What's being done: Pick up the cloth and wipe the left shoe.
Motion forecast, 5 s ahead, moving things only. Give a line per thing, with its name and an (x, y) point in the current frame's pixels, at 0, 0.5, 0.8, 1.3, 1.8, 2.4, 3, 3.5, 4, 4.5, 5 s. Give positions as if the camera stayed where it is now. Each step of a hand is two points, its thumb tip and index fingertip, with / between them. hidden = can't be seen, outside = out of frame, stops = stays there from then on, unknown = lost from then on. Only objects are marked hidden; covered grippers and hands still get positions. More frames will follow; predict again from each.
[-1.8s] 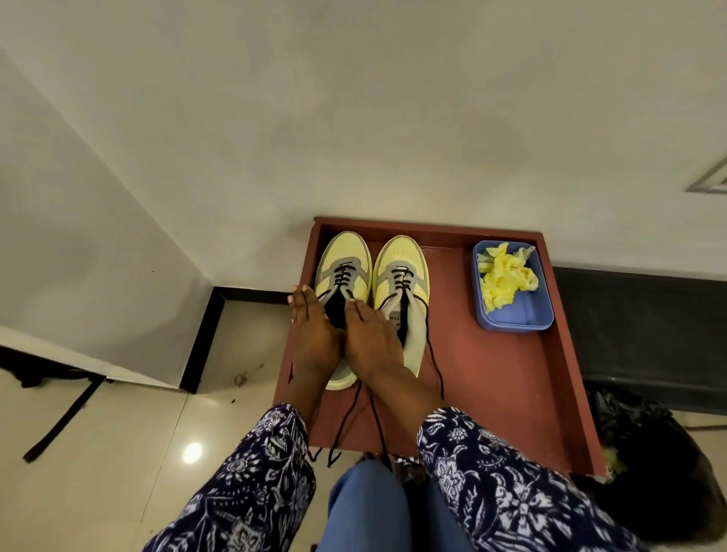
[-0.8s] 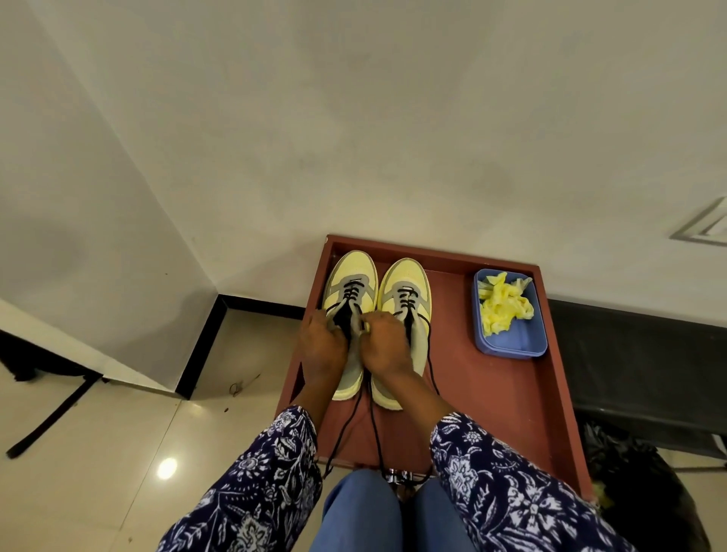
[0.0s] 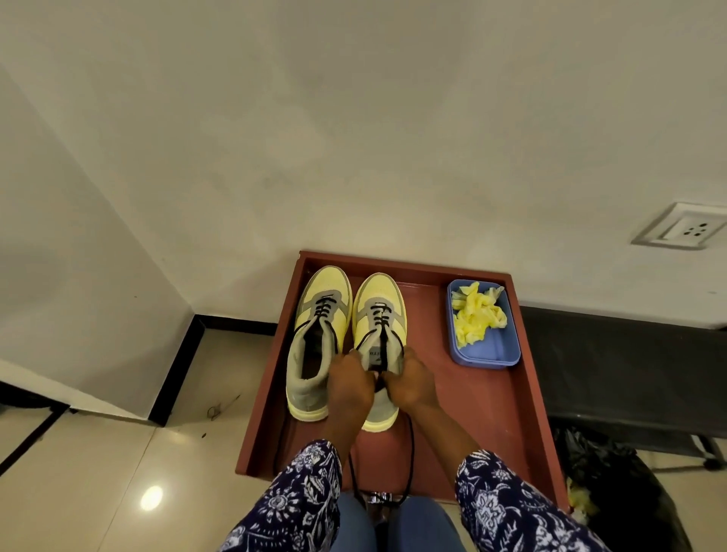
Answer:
yellow and grey sneaker: (317, 341) (317, 341) (317, 341) (317, 341) (316, 337) (319, 342) (334, 354) (345, 361) stops
yellow and grey sneaker: (379, 349) (404, 353) (419, 352) stops
left hand: (370, 368)/(359, 363) (389, 365)/(386, 362) (403, 362)/(399, 354) (412, 365)/(409, 361) (342, 322)/(334, 315) (298, 354)/(293, 351) (319, 375)/(315, 372) (327, 382)/(321, 377) (375, 333)/(372, 317) (466, 331)/(466, 316) (466, 340)/(468, 329)
right hand: (383, 372)/(395, 359) (422, 375)/(427, 360) (437, 372)/(442, 357) (438, 371)/(447, 358) (384, 329)/(397, 317) (314, 362)/(333, 341) (339, 384)/(355, 354) (352, 393)/(367, 366) (404, 336)/(409, 314) (476, 327)/(483, 313) (467, 332)/(460, 329)

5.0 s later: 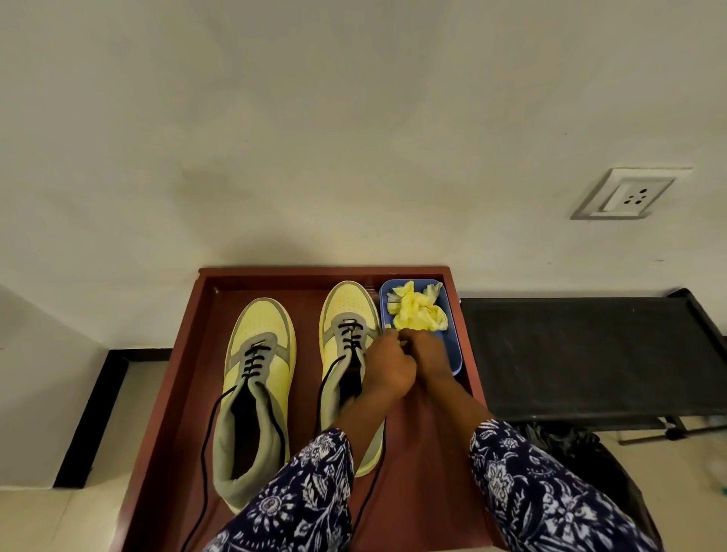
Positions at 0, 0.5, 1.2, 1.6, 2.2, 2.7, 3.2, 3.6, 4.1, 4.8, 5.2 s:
small yellow cloth: (409, 333) (411, 331) (289, 384) (258, 424) (276, 469) (251, 477) (268, 471) (244, 480) (246, 479) (248, 486) (273, 457)
left hand: (397, 355)/(401, 339) (398, 339)/(393, 317) (284, 382)/(284, 377) (250, 419)/(239, 419) (239, 479)/(240, 463) (232, 467)/(228, 472) (235, 466)/(231, 473) (235, 464)/(232, 468) (235, 465)/(229, 473) (233, 463)/(229, 471) (232, 471)/(219, 482)
right hand: (402, 342)/(395, 338) (419, 319)/(415, 321) (282, 383)/(278, 377) (268, 422)/(254, 406) (264, 485)/(277, 454) (240, 490)/(241, 477) (267, 469)/(275, 454) (241, 492)/(237, 482) (236, 500)/(233, 487) (237, 505)/(234, 495) (274, 450)/(268, 450)

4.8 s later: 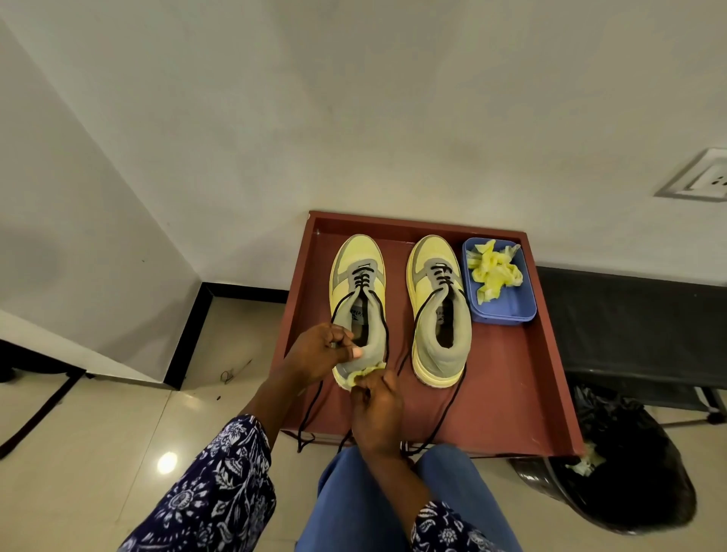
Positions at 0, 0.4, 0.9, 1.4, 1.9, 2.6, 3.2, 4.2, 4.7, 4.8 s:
small yellow cloth: (365, 373) (383, 357) (367, 378) (383, 321) (376, 365) (376, 333) (378, 307) (372, 334) (388, 340) (383, 339)
left hand: (358, 352)/(355, 358) (359, 356)/(352, 361) (357, 356)/(357, 349) (355, 356)/(358, 352) (354, 355)/(354, 355) (353, 357)/(352, 357) (354, 358)/(357, 358) (351, 356)/(352, 359) (371, 347)/(357, 320) (371, 347)/(358, 318)
right hand: (358, 385)/(353, 379) (382, 352)/(380, 350) (368, 378)/(368, 365) (381, 331)/(379, 317) (369, 373)/(371, 356) (373, 356)/(368, 331) (375, 329)/(370, 303) (372, 359)/(367, 336) (384, 342)/(382, 337) (379, 343)/(379, 336)

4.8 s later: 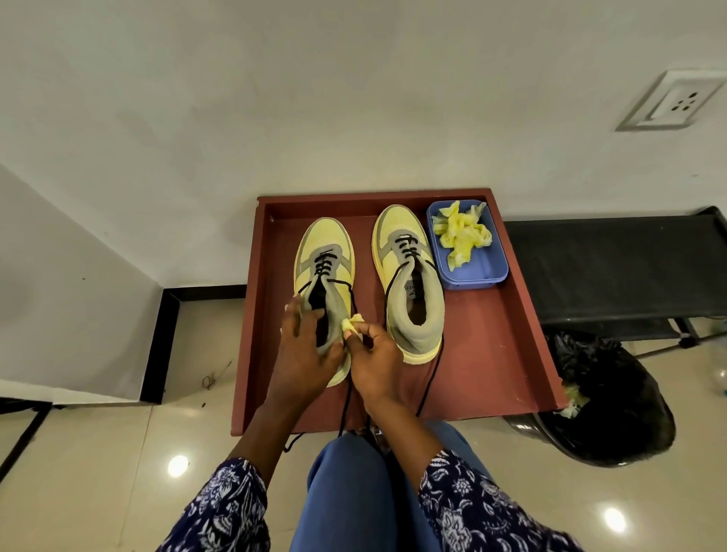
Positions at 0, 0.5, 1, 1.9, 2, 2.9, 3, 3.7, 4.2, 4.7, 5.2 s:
yellow and grey sneaker: (324, 299) (323, 298) (324, 299) (324, 298) (323, 298) (324, 299) (325, 299) (324, 297) (323, 299) (318, 311) (317, 313)
small yellow cloth: (352, 326) (339, 299) (332, 297) (350, 325) (345, 310) (347, 344) (345, 365) (351, 309) (344, 351) (345, 329) (345, 268)
left hand: (340, 337)/(322, 308) (337, 343)/(334, 333) (335, 344)/(335, 331) (327, 337)/(331, 322) (327, 336)/(330, 322) (326, 334)/(325, 327) (324, 337)/(323, 321) (331, 328)/(321, 320) (325, 325)/(319, 315) (316, 344)/(309, 329) (306, 312)/(313, 285)
right hand: (349, 330)/(348, 323) (347, 316)/(332, 300) (335, 297)/(327, 284) (351, 327)/(347, 312) (352, 315)/(345, 298) (345, 361)/(337, 344) (347, 373)/(338, 357) (351, 318)/(345, 307) (345, 356)/(341, 345) (346, 328)/(343, 321) (354, 273)/(346, 260)

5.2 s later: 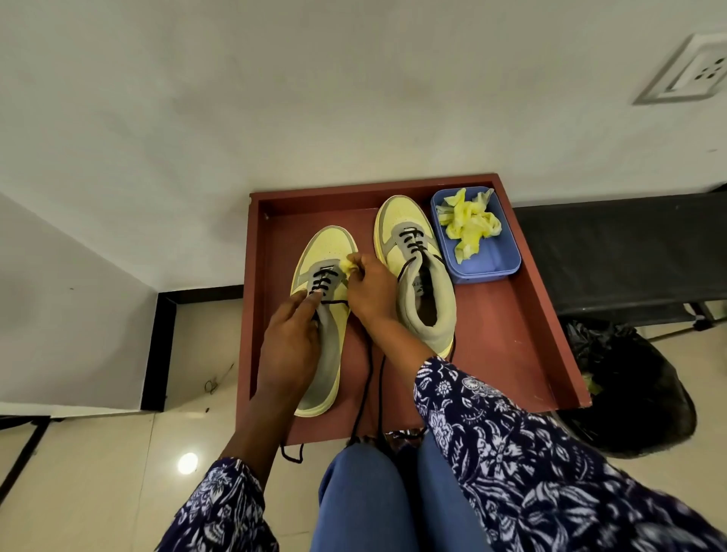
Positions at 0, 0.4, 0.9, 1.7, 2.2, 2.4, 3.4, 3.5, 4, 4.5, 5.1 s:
yellow and grey sneaker: (320, 318) (320, 317) (319, 317) (322, 326) (319, 326) (319, 327) (320, 335) (318, 334) (314, 334) stops
small yellow cloth: (348, 266) (342, 307) (343, 282) (354, 322) (356, 265) (362, 288) (360, 239) (357, 235) (334, 239) (304, 267) (310, 262)
left hand: (307, 317)/(315, 287) (307, 320)/(318, 297) (306, 323)/(316, 301) (306, 335)/(316, 317) (309, 333)/(318, 316) (309, 332)/(317, 315) (308, 339)/(321, 331) (308, 340)/(321, 331) (306, 340)/(317, 334) (303, 343)/(315, 330) (303, 345)/(315, 330)
right hand: (357, 272)/(348, 258) (342, 327)/(333, 309) (345, 290)/(340, 280) (351, 334)/(343, 322) (348, 280)/(353, 256) (353, 306)/(357, 279) (358, 255)/(351, 246) (353, 252)/(346, 239) (342, 250)/(330, 239) (319, 263)/(304, 255) (321, 270)/(305, 258)

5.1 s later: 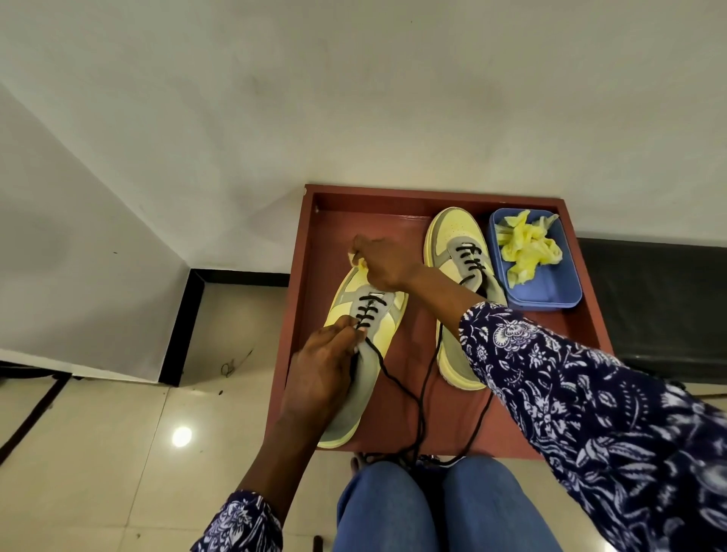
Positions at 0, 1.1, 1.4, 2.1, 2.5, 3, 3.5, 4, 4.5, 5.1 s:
small yellow cloth: (359, 263) (345, 285) (336, 290) (337, 289) (355, 289) (341, 292) (376, 263) (359, 282) (389, 298) (401, 268)
right hand: (370, 273)/(354, 258) (358, 283)/(339, 280) (352, 288)/(335, 285) (356, 283)/(339, 283) (368, 280)/(353, 281) (359, 287)/(339, 285) (386, 273)/(368, 255) (377, 289)/(350, 274) (392, 309)/(386, 283) (407, 278)/(406, 256)

